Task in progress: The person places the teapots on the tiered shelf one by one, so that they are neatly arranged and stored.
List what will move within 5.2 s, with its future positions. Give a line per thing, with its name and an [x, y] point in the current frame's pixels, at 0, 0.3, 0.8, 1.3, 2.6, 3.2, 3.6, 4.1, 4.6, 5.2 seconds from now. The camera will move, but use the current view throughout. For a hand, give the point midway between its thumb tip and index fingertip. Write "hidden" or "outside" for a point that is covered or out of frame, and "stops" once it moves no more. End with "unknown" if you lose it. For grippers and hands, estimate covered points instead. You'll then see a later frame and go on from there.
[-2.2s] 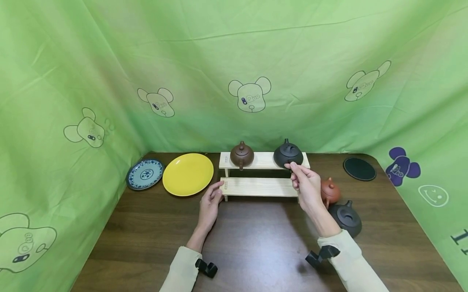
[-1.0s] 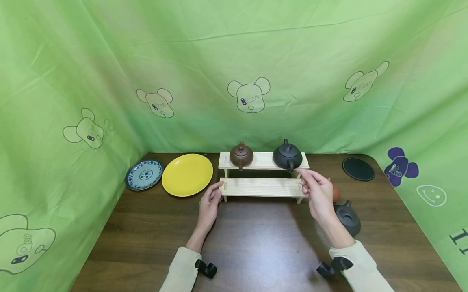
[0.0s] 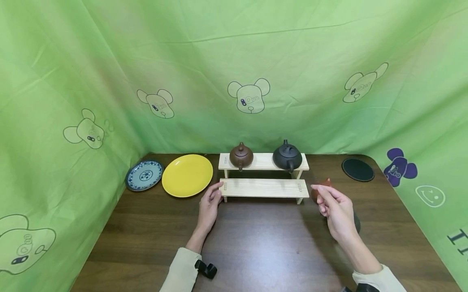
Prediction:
dark gray flat-lidded teapot: [356, 221] [356, 221] [356, 221] [356, 221] [356, 221] [356, 221] [356, 221] [341, 220] stops
right hand: [320, 187] [324, 193] [331, 204] [335, 209] [354, 229] [355, 238] [350, 240] [339, 237] [340, 234] [341, 233]

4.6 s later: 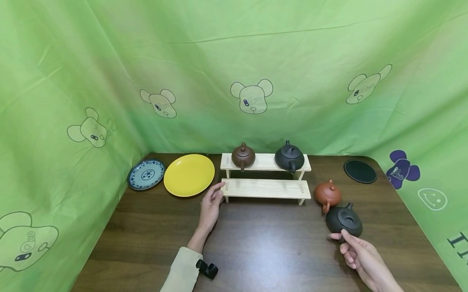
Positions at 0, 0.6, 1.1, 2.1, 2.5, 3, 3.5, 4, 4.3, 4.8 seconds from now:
dark gray flat-lidded teapot: [344, 221] [344, 221] [344, 222] [348, 222] [355, 220] [348, 217] [330, 213] [314, 210] [304, 208] [290, 203]
right hand: [342, 236] [343, 235] [344, 235] [352, 238] [356, 239] [350, 238] [334, 236] [318, 232] [308, 230] [293, 224]

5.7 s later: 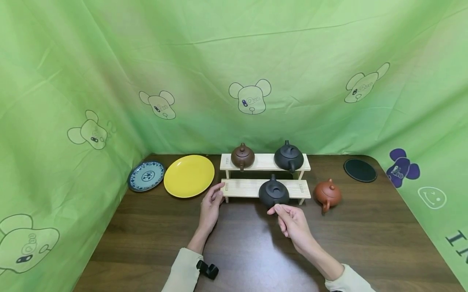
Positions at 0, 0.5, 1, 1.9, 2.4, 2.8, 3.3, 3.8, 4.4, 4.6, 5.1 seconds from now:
dark gray flat-lidded teapot: [273, 193] [267, 191] [259, 190] [250, 185] [247, 183] stops
right hand: [276, 212] [267, 209] [258, 208] [249, 201] [244, 198] [244, 198] [244, 197] [247, 198] [257, 199] [262, 200] [276, 204]

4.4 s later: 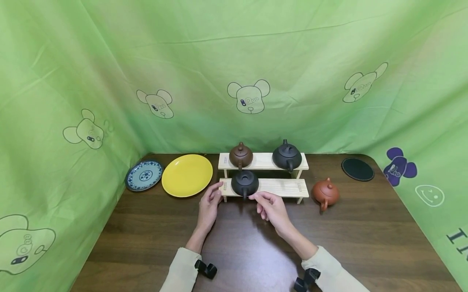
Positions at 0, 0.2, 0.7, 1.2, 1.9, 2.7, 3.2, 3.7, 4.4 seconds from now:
right hand: [255, 199] [261, 200] [274, 203] [290, 208] [313, 213] [333, 212] [335, 210] [329, 208] [325, 206]

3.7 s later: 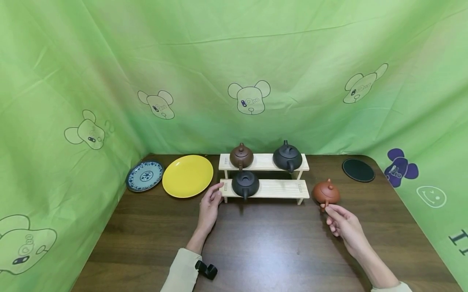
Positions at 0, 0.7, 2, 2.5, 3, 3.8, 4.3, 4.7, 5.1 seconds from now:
red-orange clay teapot: [326, 193] [327, 193] [326, 193] [327, 194] [329, 193] [320, 194] [308, 194] [301, 194] [294, 191]
right hand: [330, 209] [326, 206] [329, 207] [329, 207] [333, 208] [323, 212] [312, 212] [304, 212] [297, 209]

